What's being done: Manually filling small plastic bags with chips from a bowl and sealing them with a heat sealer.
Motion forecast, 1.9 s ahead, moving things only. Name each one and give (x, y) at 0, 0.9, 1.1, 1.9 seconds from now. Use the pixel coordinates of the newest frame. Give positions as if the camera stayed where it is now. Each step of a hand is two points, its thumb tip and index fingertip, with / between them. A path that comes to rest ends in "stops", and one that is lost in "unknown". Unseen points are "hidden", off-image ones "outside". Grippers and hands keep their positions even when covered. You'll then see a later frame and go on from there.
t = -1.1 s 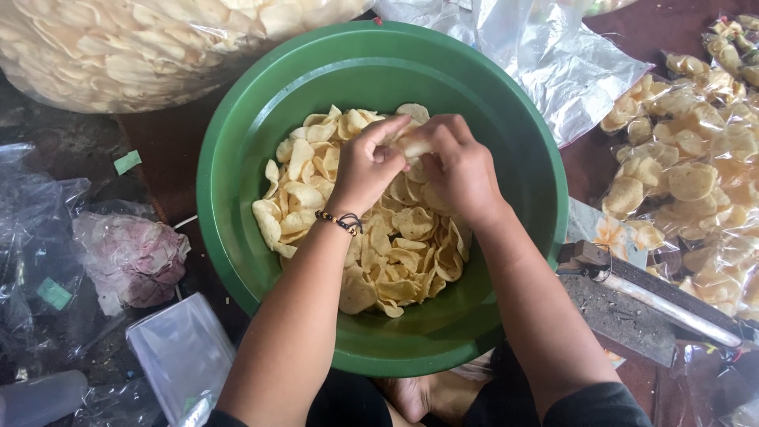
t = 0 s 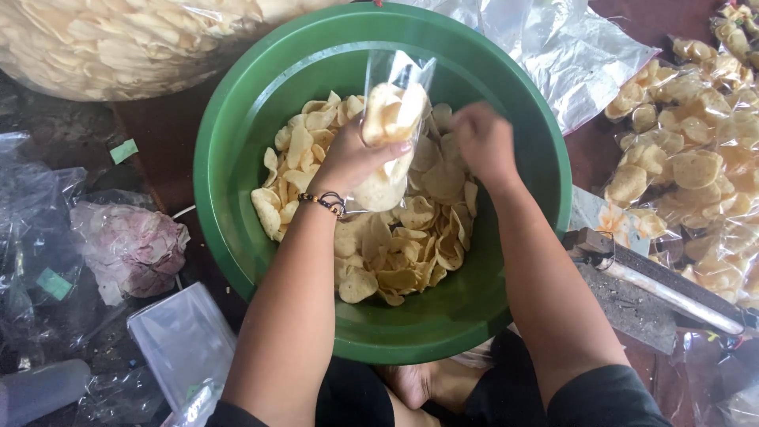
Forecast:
left hand: (412, 149)/(397, 121) (391, 112)/(379, 97) (380, 106)/(370, 97) (399, 166)/(382, 141)
right hand: (464, 117)/(455, 121) (403, 216)/(405, 218) (396, 210)/(396, 204) (463, 98)/(463, 101)

